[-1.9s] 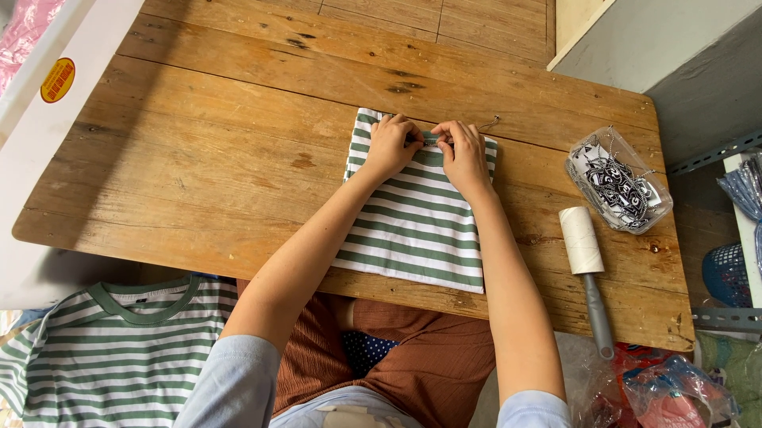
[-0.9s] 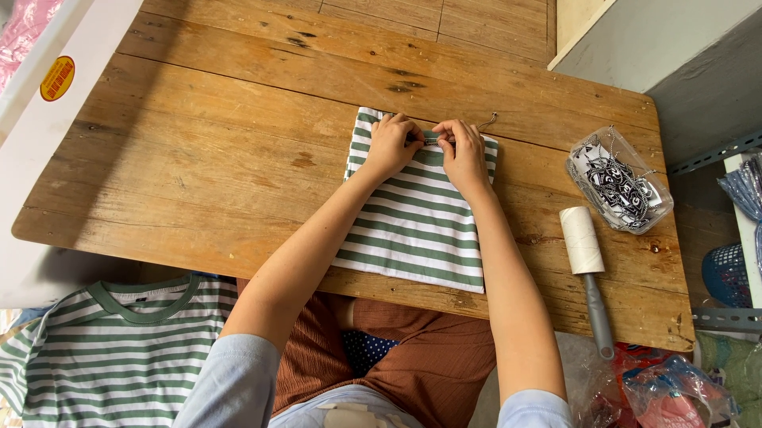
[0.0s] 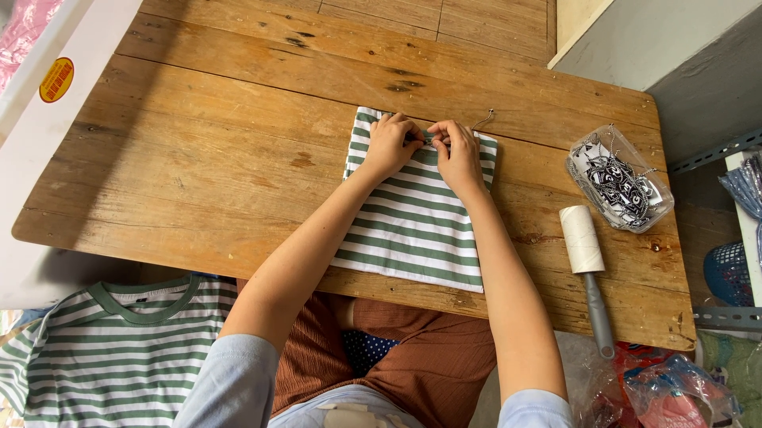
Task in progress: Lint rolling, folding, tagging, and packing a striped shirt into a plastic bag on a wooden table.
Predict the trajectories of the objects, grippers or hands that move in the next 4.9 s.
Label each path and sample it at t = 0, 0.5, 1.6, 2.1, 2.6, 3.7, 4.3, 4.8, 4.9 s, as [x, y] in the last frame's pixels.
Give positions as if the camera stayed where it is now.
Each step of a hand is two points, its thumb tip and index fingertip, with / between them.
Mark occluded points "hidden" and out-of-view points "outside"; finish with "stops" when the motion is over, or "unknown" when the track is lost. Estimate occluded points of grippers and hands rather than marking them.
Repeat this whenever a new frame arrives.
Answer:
thin tag string: [482, 121] [480, 119] [480, 120] [480, 120] [481, 121] [478, 123] [464, 125] [444, 129] [445, 129]
thin needle: hidden hidden hidden hidden hidden hidden [499, 123] [523, 152] [523, 152]
left hand: [421, 146]/[417, 142] [421, 145]/[417, 141] [421, 144]/[417, 141] [421, 145]/[417, 141] [421, 145]/[417, 141] [417, 145]/[414, 138] [414, 131]/[413, 128] [404, 113]/[403, 107] [406, 115]/[405, 106]
right hand: [433, 143]/[429, 133] [444, 139]/[438, 130] [438, 141]/[434, 131] [437, 141]/[434, 132] [437, 141]/[434, 133] [433, 141]/[432, 131] [505, 131]/[502, 122] [578, 146]/[571, 139] [604, 163]/[594, 153]

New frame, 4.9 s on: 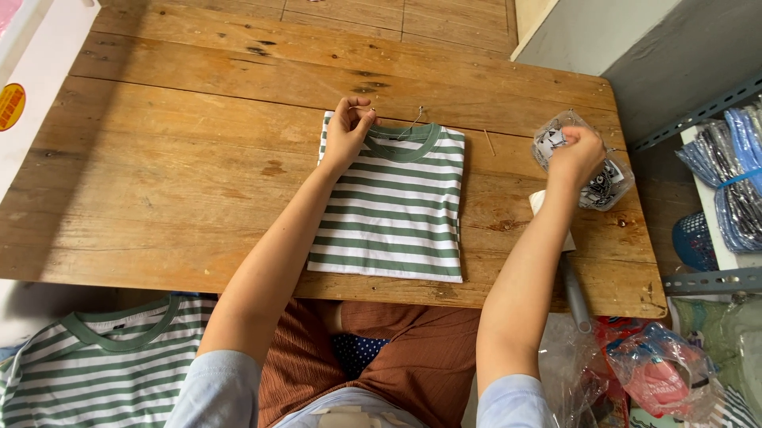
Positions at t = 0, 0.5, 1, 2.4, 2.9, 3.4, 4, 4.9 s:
black and white hang tag: hidden hidden [557, 113] [392, 137] [387, 146] stops
thin tag string: [412, 124] [411, 125] [410, 124] [415, 116] [417, 115] [401, 126] [397, 116] [395, 116]
left hand: [372, 113]/[370, 104] [379, 118]/[376, 108] [381, 124]/[379, 114] [390, 138]/[389, 131] [393, 140]/[391, 134] [387, 144]/[389, 138] [388, 130]/[390, 120] [387, 125]/[391, 119]
right hand: [569, 145]/[559, 136] [584, 181]/[585, 166] [567, 114]/[575, 97] [396, 138]/[396, 120] [400, 140]/[400, 124] [416, 121]/[419, 112] [413, 121]/[426, 118] [395, 120]/[402, 106]

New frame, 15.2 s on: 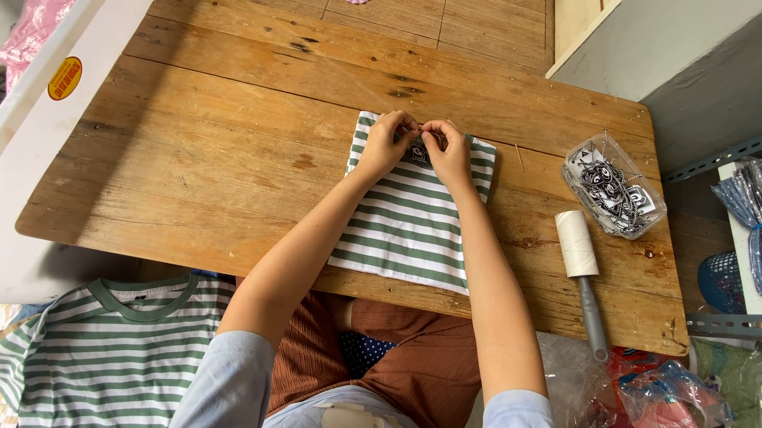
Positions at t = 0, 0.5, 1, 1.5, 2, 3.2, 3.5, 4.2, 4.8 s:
thin tag string: [420, 128] [419, 128] [418, 129] [418, 129] [418, 128] [422, 129] [423, 130] [423, 149] hidden
left hand: [418, 133]/[415, 130] [415, 134]/[413, 130] [415, 134]/[412, 131] [415, 135]/[412, 131] [412, 133]/[410, 129] [413, 129]/[414, 126] [412, 130]/[413, 126] [414, 172]/[415, 114] [397, 154]/[375, 103]
right hand: [425, 134]/[421, 130] [423, 132]/[420, 127] [423, 131]/[420, 128] [423, 131]/[420, 132] [421, 129]/[419, 129] [430, 127]/[428, 127] [436, 126]/[434, 127] [445, 135]/[443, 131] [499, 122]/[500, 102]

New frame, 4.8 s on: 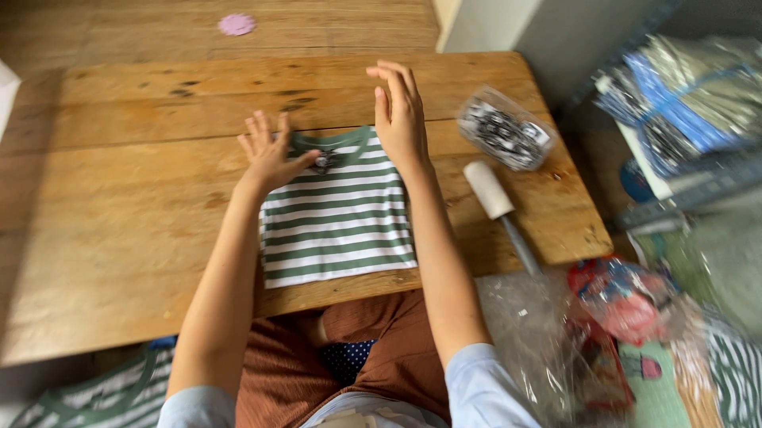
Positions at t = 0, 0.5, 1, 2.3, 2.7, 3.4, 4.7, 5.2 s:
folded green and white striped shirt: [336, 208] [336, 208] [336, 208] [336, 208] [345, 196] [366, 200] stops
clear plastic bag: [524, 333] [524, 333] [528, 341] [269, 216] [261, 257] [209, 229] [294, 165] [251, 192]
left hand: [315, 155]/[282, 113] [329, 133]/[300, 104] [326, 124]/[297, 96] [221, 228]/[240, 191] [207, 238]/[233, 213] [185, 182]/[201, 165] [251, 212]/[252, 210] [252, 234]/[252, 227]
right hand: [381, 97]/[373, 79] [512, 333]/[545, 327] [579, 376]/[578, 361] [367, 217]/[362, 177] [351, 245]/[345, 205] [375, 275]/[385, 234] [380, 272]/[389, 235] [379, 270]/[390, 232]

